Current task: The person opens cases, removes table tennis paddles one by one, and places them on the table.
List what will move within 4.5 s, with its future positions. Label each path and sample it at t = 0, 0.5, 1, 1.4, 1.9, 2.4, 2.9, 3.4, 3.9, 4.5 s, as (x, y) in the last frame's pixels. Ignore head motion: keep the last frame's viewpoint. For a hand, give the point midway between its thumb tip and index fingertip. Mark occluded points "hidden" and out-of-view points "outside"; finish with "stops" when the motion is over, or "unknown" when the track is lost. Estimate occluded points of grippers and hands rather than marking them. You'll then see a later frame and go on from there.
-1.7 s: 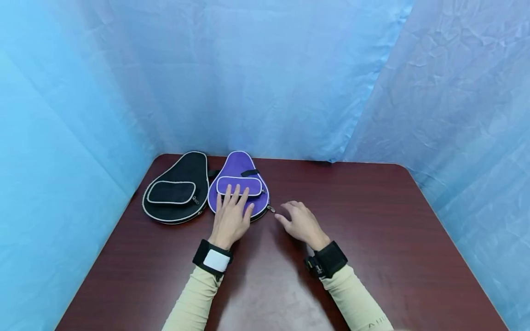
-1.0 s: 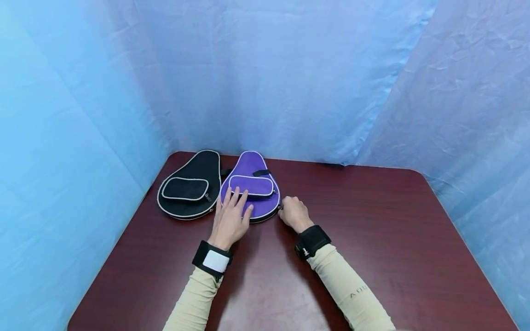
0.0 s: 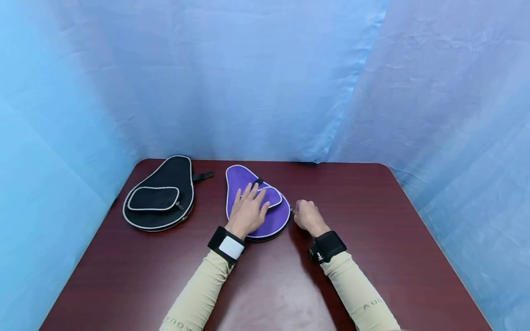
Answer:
purple paddle case: (256, 205) (260, 205) (261, 206) (260, 205) (260, 205) (261, 205) (270, 199) stops
right hand: (298, 214) (303, 212) (302, 216) (299, 231) (285, 245) (291, 241) (315, 217) (315, 212) (313, 217) (290, 236)

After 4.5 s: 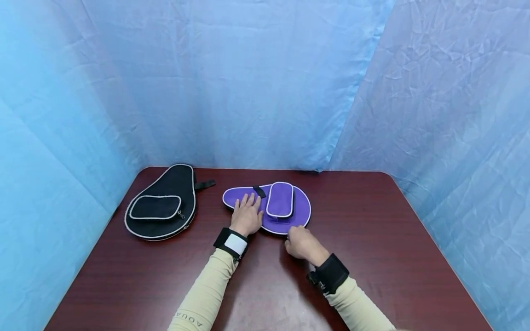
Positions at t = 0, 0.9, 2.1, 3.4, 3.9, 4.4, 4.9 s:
right hand: (292, 244) (283, 244) (305, 218) (267, 229) (267, 231) (286, 225) (296, 218)

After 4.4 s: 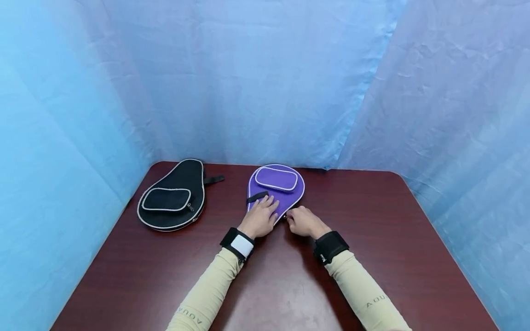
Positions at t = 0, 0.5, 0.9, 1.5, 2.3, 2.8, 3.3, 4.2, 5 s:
left hand: (279, 208) (292, 210) (291, 209) unknown
right hand: (292, 222) (303, 215) (301, 227) (293, 239) (322, 238) (328, 224) (325, 228) (298, 237) (315, 209)

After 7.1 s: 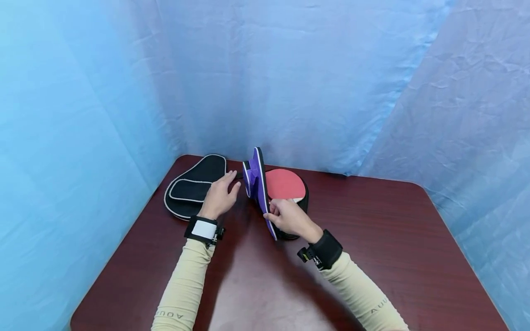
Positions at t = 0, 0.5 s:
right hand: (270, 217) (258, 220)

